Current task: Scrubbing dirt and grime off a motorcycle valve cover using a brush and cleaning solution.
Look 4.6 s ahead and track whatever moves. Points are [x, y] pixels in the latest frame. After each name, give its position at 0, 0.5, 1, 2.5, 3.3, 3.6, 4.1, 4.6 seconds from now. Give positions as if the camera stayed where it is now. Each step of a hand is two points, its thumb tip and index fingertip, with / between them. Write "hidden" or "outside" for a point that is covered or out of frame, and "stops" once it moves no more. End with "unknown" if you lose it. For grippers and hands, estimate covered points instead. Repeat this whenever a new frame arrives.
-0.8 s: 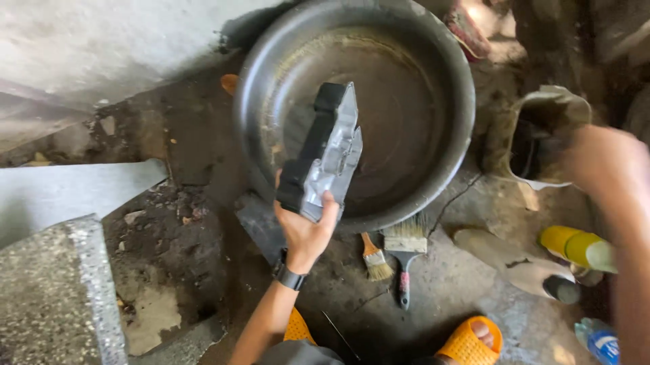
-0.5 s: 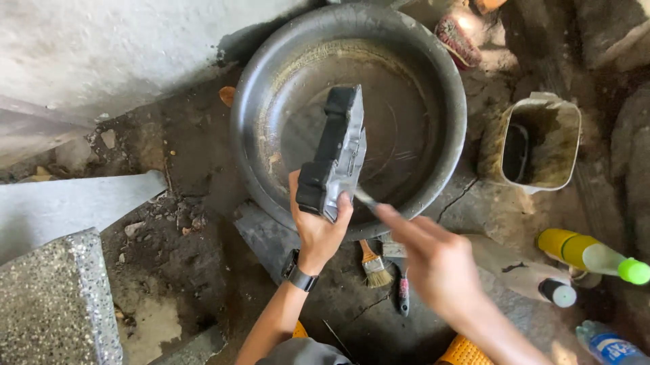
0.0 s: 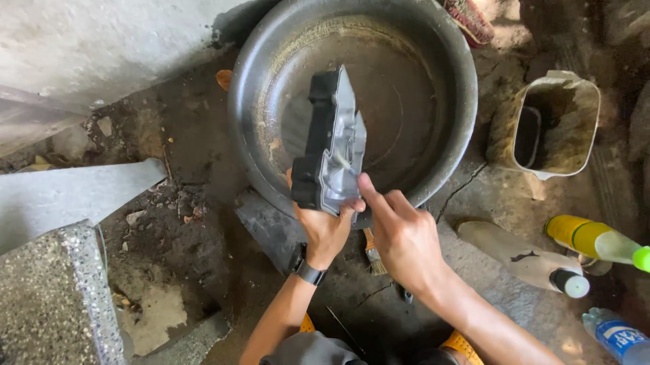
black and silver metal valve cover: [330, 145] [321, 144] [337, 144] [337, 158] [343, 168] [348, 166] [338, 162] [347, 167]
small thin brush with pale bristles: [355, 176] [347, 186] [383, 181] [366, 197] [404, 150] [398, 147] [392, 160] [407, 151]
left hand: [357, 193]/[326, 171] [346, 194]/[323, 177] [370, 201]/[325, 167] [372, 211]/[340, 186] [348, 205]/[332, 191] [348, 213]/[340, 200] [343, 198]/[329, 188] [345, 209]/[332, 187]
right hand: [378, 219]/[366, 180] [380, 225]/[364, 189] [441, 225]/[390, 180] [396, 223]/[384, 187] [432, 179]/[419, 149] [425, 181]/[409, 150] [425, 191]/[408, 160] [455, 182]/[417, 145]

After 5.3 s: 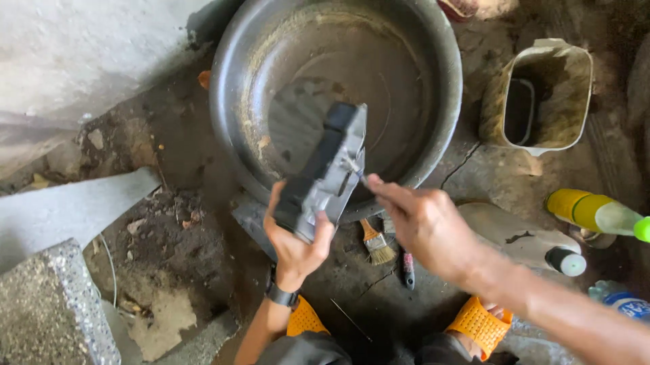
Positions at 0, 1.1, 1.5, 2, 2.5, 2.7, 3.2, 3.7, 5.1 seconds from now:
black and silver metal valve cover: [324, 170] [322, 184] [310, 176] [303, 177] [300, 174] [291, 168] [306, 163] [307, 156] [292, 150]
small thin brush with pale bristles: [363, 177] [370, 166] [398, 176] [411, 175] [435, 182] [413, 212] [390, 199] [407, 183] [409, 255]
left hand: [322, 212]/[308, 189] [317, 217]/[297, 186] [311, 218]/[296, 196] [290, 208]/[276, 188] [284, 208]/[283, 203] [275, 202]/[276, 194] [287, 186]/[287, 173] [288, 184]/[290, 167] [274, 181]/[277, 185]
right hand: [388, 211]/[368, 177] [417, 200]/[389, 168] [439, 202]/[420, 180] [431, 207]/[423, 182] [452, 211]/[449, 187] [436, 233]/[431, 207] [429, 195]/[399, 194] [452, 188]/[411, 185] [427, 269]/[424, 256]

